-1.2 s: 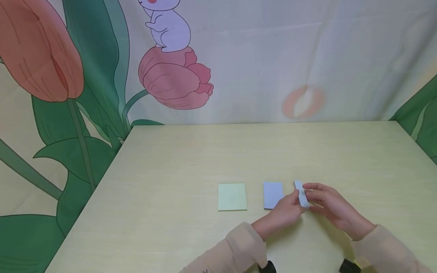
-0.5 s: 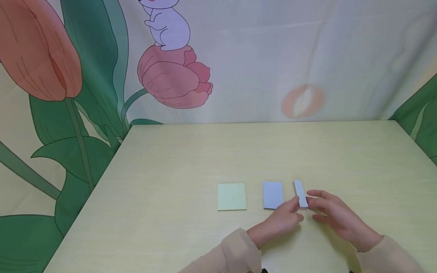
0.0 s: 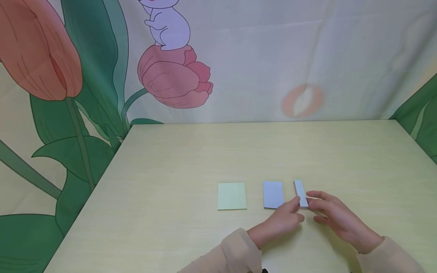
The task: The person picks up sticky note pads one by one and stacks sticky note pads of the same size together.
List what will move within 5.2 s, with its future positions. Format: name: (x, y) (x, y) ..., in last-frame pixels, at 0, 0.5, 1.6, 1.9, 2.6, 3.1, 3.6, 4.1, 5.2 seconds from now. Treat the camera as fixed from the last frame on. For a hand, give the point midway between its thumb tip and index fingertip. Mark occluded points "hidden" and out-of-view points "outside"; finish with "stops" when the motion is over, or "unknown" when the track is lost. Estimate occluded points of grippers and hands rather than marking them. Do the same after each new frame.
left hand: (289, 199) (290, 201) (289, 214) (286, 201) (286, 200) (288, 202) (287, 201) (284, 202) (257, 196)
right hand: (292, 190) (295, 194) (286, 170) (284, 169) (283, 174) (283, 175) (283, 173) (283, 169) (261, 169)

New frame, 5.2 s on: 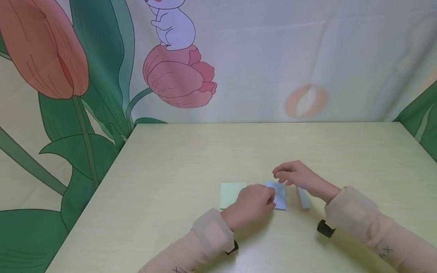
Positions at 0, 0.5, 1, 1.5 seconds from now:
left hand: (259, 196) (235, 177) (220, 176) (220, 175)
right hand: (264, 170) (251, 174) (245, 177) (244, 176)

